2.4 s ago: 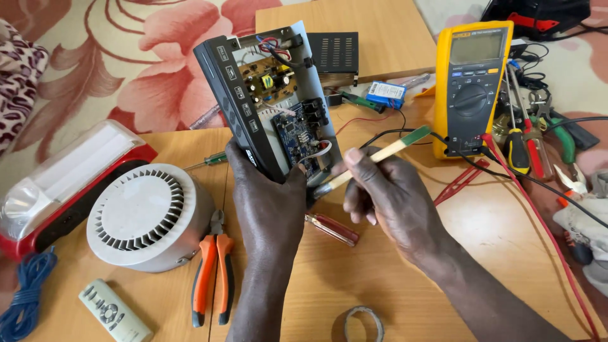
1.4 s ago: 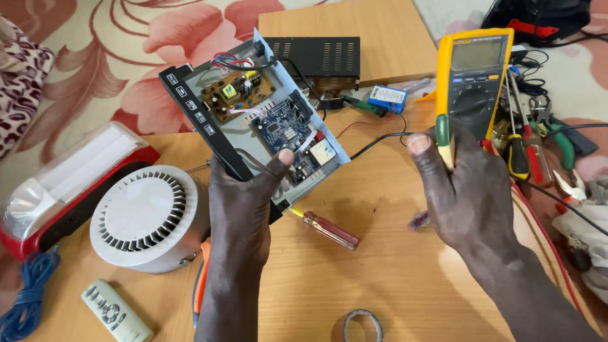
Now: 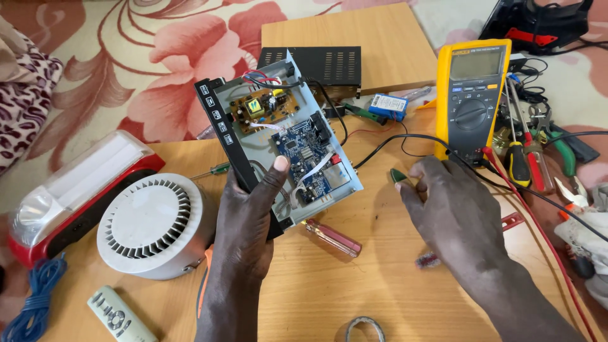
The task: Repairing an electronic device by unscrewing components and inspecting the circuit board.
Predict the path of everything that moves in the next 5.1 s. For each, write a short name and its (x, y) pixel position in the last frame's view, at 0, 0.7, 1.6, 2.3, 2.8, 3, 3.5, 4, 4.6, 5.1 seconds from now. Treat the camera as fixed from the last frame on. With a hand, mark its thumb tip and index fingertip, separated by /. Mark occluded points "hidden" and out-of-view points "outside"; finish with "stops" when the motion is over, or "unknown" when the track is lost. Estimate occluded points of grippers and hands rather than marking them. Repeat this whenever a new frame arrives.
open set-top box with circuit boards: (280, 143) (289, 138) (293, 146) (304, 151) (295, 145) (293, 143) (301, 148) (303, 151) (305, 151) (316, 156)
paintbrush with green-tipped wooden handle: (407, 184) (464, 234) stops
left hand: (283, 161)/(275, 137) (301, 172)/(287, 150) (299, 166)/(291, 148) (308, 168)/(299, 156) (300, 166)/(290, 148) (301, 167)/(291, 148) (295, 164)/(291, 158) (306, 168)/(296, 153) (307, 169)/(299, 153) (316, 184)/(308, 163)
right hand: (403, 185)/(418, 181) (380, 166)/(351, 179) (339, 202)/(346, 172) (328, 220)/(349, 225) (349, 193)/(368, 151) (349, 192)/(346, 173) (367, 173)/(354, 195) (335, 213)/(340, 183) (333, 205)/(341, 192) (369, 170)/(369, 199)

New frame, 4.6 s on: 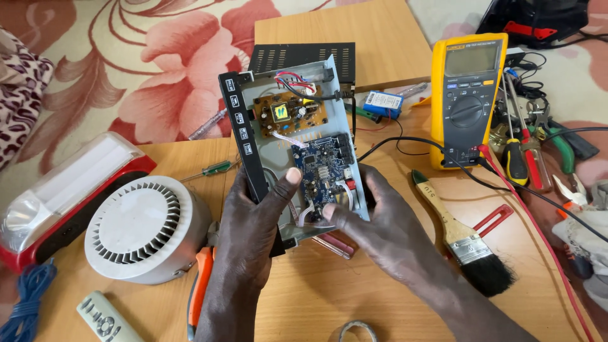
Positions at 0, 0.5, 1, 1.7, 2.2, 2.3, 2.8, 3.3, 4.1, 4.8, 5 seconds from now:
open set-top box with circuit boards: (295, 152) (306, 157) (298, 172) (290, 177) (297, 175) (299, 174) (304, 175) (305, 175) (318, 174) (328, 172) (326, 174)
left hand: (296, 171)/(289, 154) (306, 185)/(299, 163) (307, 180)/(290, 160) (311, 183)/(280, 162) (321, 184)/(292, 168) (324, 185)/(284, 168) (326, 186)/(289, 168) (327, 185)/(288, 169) (319, 171)/(305, 175) (263, 160)/(280, 209) (261, 160)/(278, 209)
right hand: (324, 207)/(334, 193) (361, 171)/(362, 200) (352, 179)/(351, 201) (351, 189)/(336, 190) (329, 194)/(325, 187) (329, 196)/(326, 189) (333, 195)/(329, 191) (332, 195)/(331, 193) (339, 191)/(332, 183) (348, 185)/(341, 184) (345, 186)/(340, 186)

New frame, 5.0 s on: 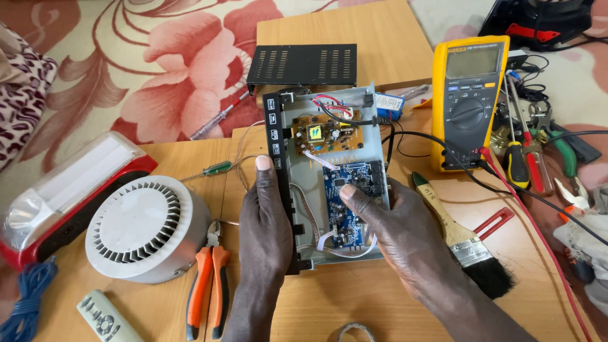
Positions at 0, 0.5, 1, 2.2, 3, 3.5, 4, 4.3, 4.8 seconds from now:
open set-top box with circuit boards: (326, 175) (328, 172) (329, 173) (338, 171) (351, 168) (350, 168) (350, 169) (350, 168) (336, 171)
left hand: (261, 161)/(278, 210) (261, 158)/(286, 206) (265, 157)/(282, 201) (277, 161)/(298, 184) (294, 173)/(299, 171) (312, 175)/(304, 166) (311, 175)/(295, 197) (296, 175)/(297, 187) (310, 177)/(290, 159)
right hand: (345, 187)/(340, 187) (348, 187)/(343, 186) (349, 186)/(342, 182) (353, 184)/(348, 185) (366, 180)/(361, 179) (363, 179)/(359, 171) (362, 181)/(359, 175) (362, 179)/(361, 175) (351, 182)/(347, 182)

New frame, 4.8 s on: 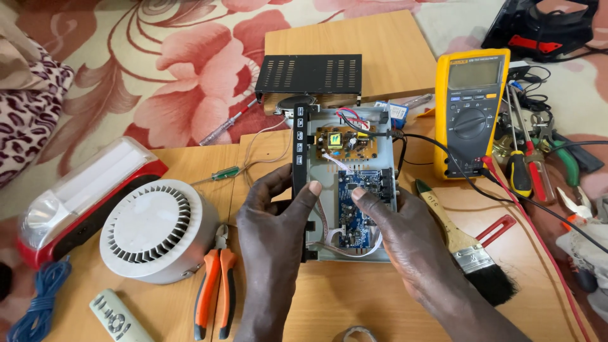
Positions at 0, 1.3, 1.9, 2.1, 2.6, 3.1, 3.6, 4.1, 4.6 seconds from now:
open set-top box with circuit boards: (342, 179) (328, 184) (314, 183) (304, 180) (302, 181) (300, 178) (283, 163) (299, 173) (302, 174)
screwdriver with translucent red handle: hidden hidden (340, 257) (340, 257) (340, 257) (340, 257) (307, 261) (316, 276) (316, 276)
left hand: (317, 184)/(298, 166) (300, 173)/(314, 173) (286, 174)/(303, 172) (263, 169)/(298, 160) (254, 167)/(301, 155) (250, 170)/(287, 156) (266, 171)/(283, 164) (306, 188)/(294, 178) (297, 185)/(280, 171)
right hand: (356, 189)/(352, 190) (364, 181)/(347, 172) (405, 159)/(350, 186) (402, 163)/(365, 181) (371, 182)/(356, 193) (376, 179)/(363, 202) (315, 263)/(313, 260) (380, 200)/(365, 174) (342, 213)/(337, 188)

